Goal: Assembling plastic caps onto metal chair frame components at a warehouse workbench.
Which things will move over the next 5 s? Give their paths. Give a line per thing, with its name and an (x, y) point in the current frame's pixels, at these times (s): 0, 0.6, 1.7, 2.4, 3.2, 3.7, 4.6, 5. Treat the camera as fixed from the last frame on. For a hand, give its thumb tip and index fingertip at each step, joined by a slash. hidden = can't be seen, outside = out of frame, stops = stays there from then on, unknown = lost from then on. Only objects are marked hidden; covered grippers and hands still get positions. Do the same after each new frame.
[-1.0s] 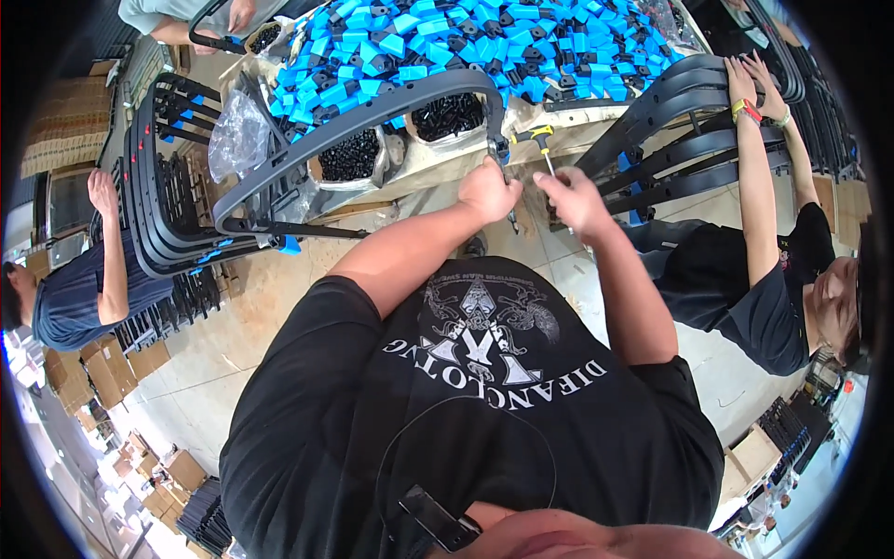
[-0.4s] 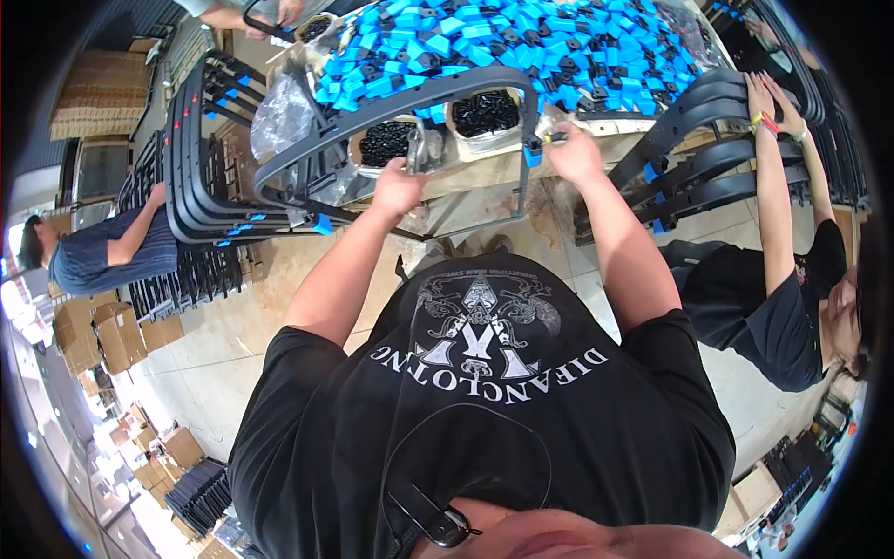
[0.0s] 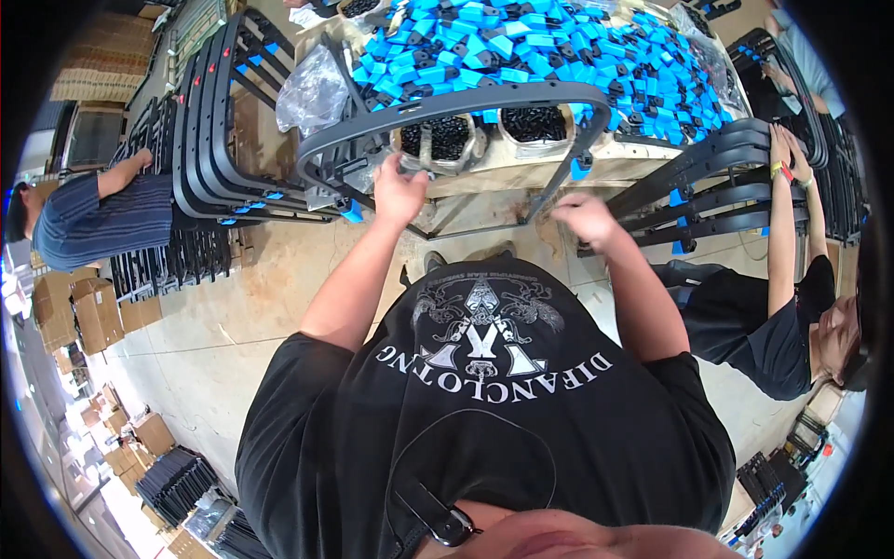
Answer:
dark grey metal chair frame: (450, 103) (446, 103) (460, 118) (443, 125) (400, 116) stops
yellow and black T-handle wrench: (543, 147) (447, 140) stops
left hand: (420, 179)/(397, 161) (359, 236)/(348, 228) (364, 216)/(353, 216) (375, 219)/(360, 195) (317, 103)/(316, 99) (321, 136)/(320, 141) (326, 126)/(321, 119) (322, 121)/(319, 121)
right hand: (554, 208)/(558, 204) (500, 192)/(508, 191) (567, 180)/(579, 163) (576, 172)/(599, 156) (453, 66)/(464, 66) (449, 70)/(456, 70) (455, 69)/(463, 68) (452, 70)/(463, 67)

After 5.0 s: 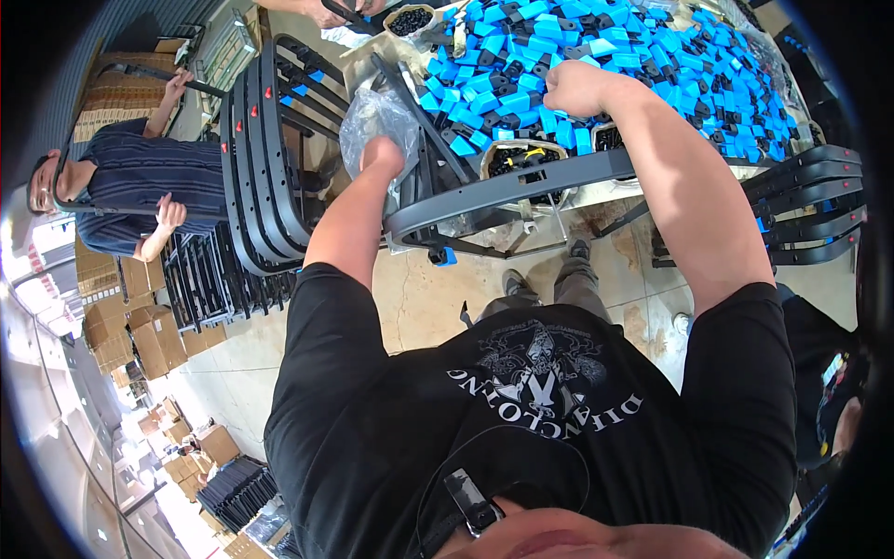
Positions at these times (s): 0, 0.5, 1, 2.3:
small black latch with red button: hidden (508, 149) (508, 169) (543, 166)
left hand: (395, 151)/(392, 149) (495, 158)/(513, 134) (505, 185)/(513, 156) (534, 173)/(527, 165)

